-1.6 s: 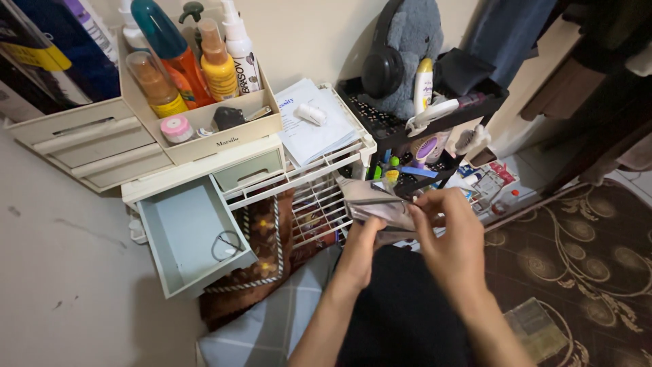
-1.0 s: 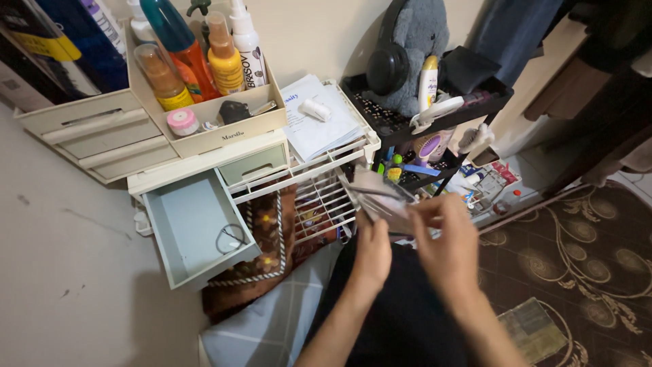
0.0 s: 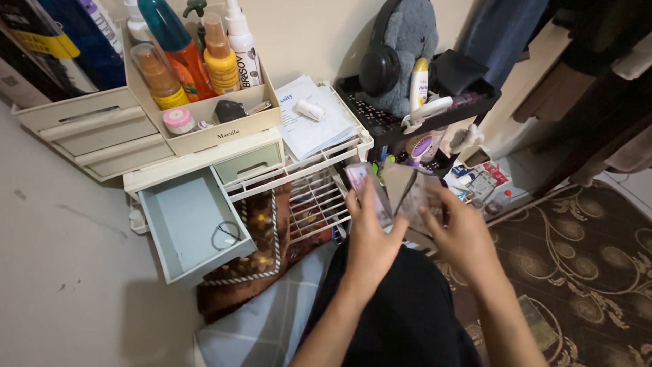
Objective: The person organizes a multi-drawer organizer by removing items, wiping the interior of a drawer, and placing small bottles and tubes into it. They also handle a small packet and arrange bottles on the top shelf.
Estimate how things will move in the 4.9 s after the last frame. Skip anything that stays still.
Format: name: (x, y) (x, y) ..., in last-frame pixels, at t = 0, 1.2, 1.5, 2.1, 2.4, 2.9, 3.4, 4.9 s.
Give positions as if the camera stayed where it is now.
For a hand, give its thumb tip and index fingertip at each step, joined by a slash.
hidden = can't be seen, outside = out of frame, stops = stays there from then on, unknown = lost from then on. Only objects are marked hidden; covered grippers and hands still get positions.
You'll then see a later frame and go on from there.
translucent zip pouch: (397, 196) (389, 198) (393, 202) (391, 213) (401, 214) (398, 224) (404, 224) (396, 228)
pink packet: (368, 192) (400, 206) (411, 212) (511, 186) (473, 195) (448, 218) (440, 215) hidden
left hand: (401, 217)/(367, 175) (403, 225)/(387, 192) (387, 211)/(400, 204) (378, 206)/(378, 194) (399, 209)/(390, 189) (390, 209)/(384, 202) (402, 211)/(386, 198) (402, 237)/(391, 204)
right hand: (421, 212)/(427, 190) (410, 212)/(403, 212) (422, 210)/(408, 206) (522, 187)/(505, 185) (480, 189)/(475, 185) (443, 217)/(436, 206) (438, 218)/(432, 197) (424, 205)/(420, 200)

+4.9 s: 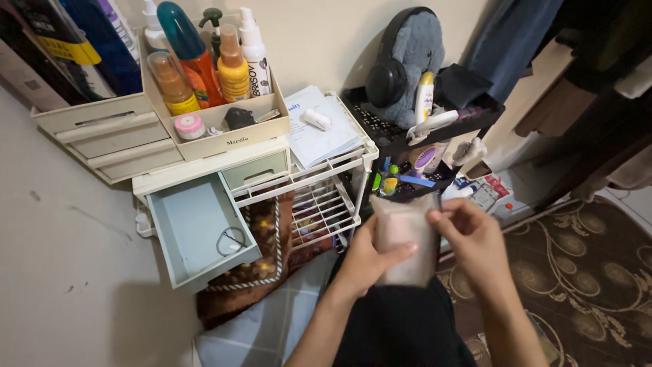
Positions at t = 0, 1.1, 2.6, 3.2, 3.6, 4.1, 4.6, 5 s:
translucent zip pouch: (405, 239) (394, 232) (388, 248) (379, 213) (360, 183) (242, 210) (155, 230) (153, 224)
left hand: (412, 248)/(401, 215) (375, 223)/(368, 210) (367, 215)/(366, 215) (339, 174)/(339, 173) (302, 152)/(306, 149) (132, 225)/(100, 202) (162, 263)/(142, 236) (147, 265)/(138, 236)
right hand: (434, 217)/(430, 212) (420, 223)/(421, 217) (402, 232)/(407, 226) (418, 209)/(424, 203) (411, 166)/(414, 160) (268, 232)/(269, 177) (197, 253)/(140, 235) (176, 247)/(150, 228)

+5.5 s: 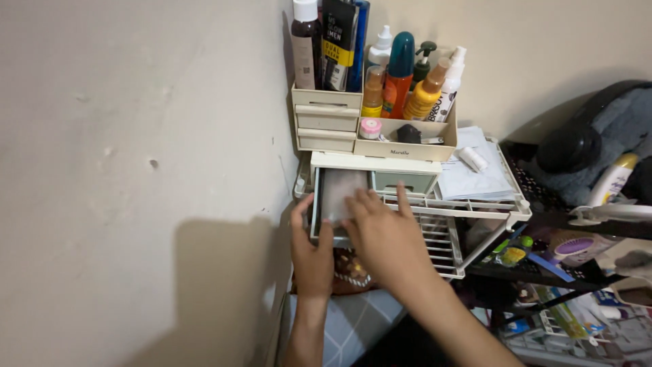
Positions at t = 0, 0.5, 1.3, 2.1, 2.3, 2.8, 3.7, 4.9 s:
small white bottle: (473, 159) (477, 163) (344, 228) (340, 227) (337, 227) (339, 226) (339, 226) (334, 230)
left hand: (326, 221)/(312, 196) (324, 220)/(309, 202) (319, 245)/(294, 226) (347, 239)/(298, 230) (346, 240)/(299, 229) (350, 240)/(301, 228) (350, 236)/(303, 223) (331, 232)/(323, 222)
right hand: (348, 227)/(353, 195) (473, 161)/(484, 151) (342, 236)/(347, 222) (362, 236)/(362, 225) (357, 232)/(360, 225) (362, 240)/(363, 215) (368, 218)/(365, 207) (355, 225)/(356, 222)

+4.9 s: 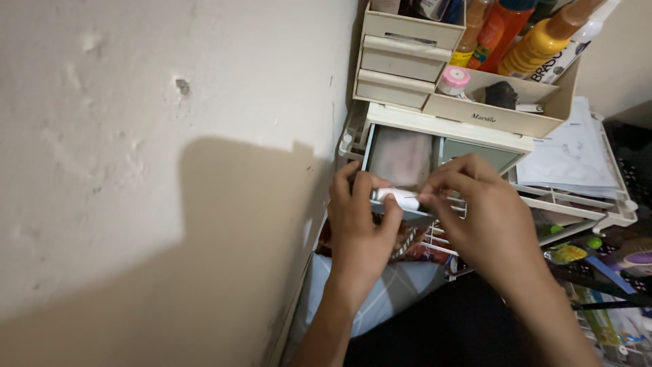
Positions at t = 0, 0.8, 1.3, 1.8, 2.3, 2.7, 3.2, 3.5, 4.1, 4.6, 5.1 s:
small white bottle: (397, 199) (401, 190) (417, 151) (417, 133) hidden hidden hidden hidden hidden hidden hidden
blue-grey drawer: (399, 173) (405, 166) (407, 143) (412, 139) (422, 149) (408, 143) stops
pale green drawer: (479, 156) (479, 156) (479, 156) (479, 156) (479, 156) (496, 162) (488, 195) (492, 206) (495, 211) (481, 204) (473, 202)
left hand: (392, 199)/(384, 186) (402, 202)/(379, 169) (418, 161)/(415, 138) (423, 145)/(412, 130) (422, 141)/(409, 124) (426, 166)/(418, 149) (446, 198)/(436, 168) (467, 228)/(428, 179) (476, 245)/(447, 192) (473, 240)/(447, 189) (473, 239)/(446, 193)
right hand: (426, 197)/(428, 193) (424, 218)/(420, 185) (457, 181)/(432, 140) (451, 164)/(439, 131) (482, 206)/(490, 179) (500, 179)/(491, 174) (488, 275)/(470, 249) (476, 299)/(456, 262) (525, 227)/(515, 201) (519, 216)/(519, 209) (512, 217)/(516, 210)

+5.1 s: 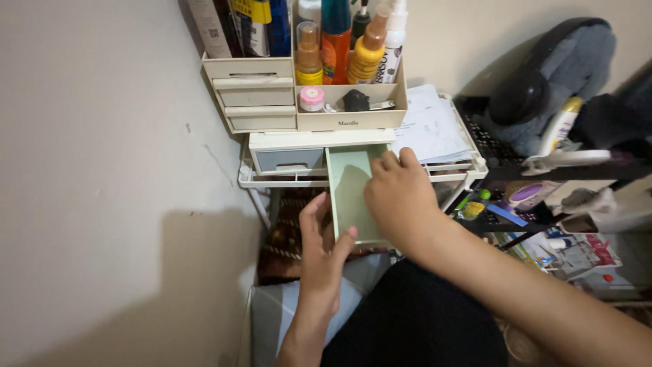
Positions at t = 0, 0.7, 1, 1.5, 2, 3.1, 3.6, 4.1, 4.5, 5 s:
pale green drawer: (359, 196) (358, 175) (360, 167) (352, 161) stops
small black hair clip: hidden (424, 180) (427, 180) (532, 210) (508, 260) hidden hidden hidden hidden hidden
small green-capped bottle with yellow label: (474, 208) (474, 208) (474, 208) (474, 208) (474, 208) (474, 208) (474, 208) (474, 208) (477, 198) (506, 196)
left hand: (353, 230)/(328, 196) (357, 195)/(304, 170) (359, 173)/(316, 148) (430, 224)/(421, 205) (485, 244)/(497, 251) (493, 241)/(502, 246) (494, 233)/(506, 237) (480, 219)/(494, 218) (473, 220)/(485, 219) (485, 225)/(499, 228)
right hand: (384, 201)/(387, 193) (430, 181)/(423, 165) (430, 184)/(426, 166) (535, 218)/(531, 216) (519, 268)/(511, 262) (649, 252)/(626, 246) (521, 257)/(520, 250) (506, 204)/(525, 181) (477, 197)/(488, 195) (523, 261)/(529, 258)

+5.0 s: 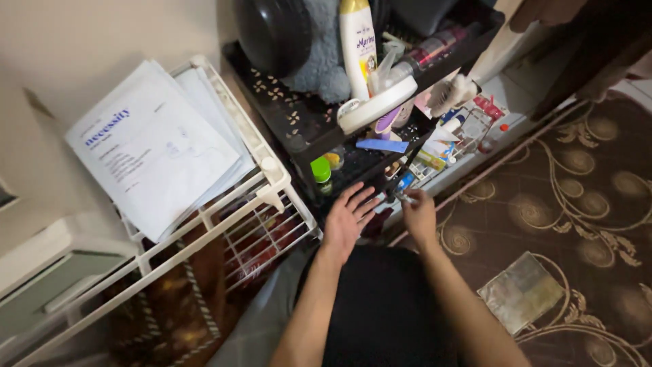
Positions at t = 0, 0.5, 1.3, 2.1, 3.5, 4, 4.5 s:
left hand: (344, 192)/(362, 183) (358, 196)/(372, 189) outside outside outside outside outside
right hand: (406, 195)/(411, 188) (373, 216)/(373, 209) outside outside outside unknown

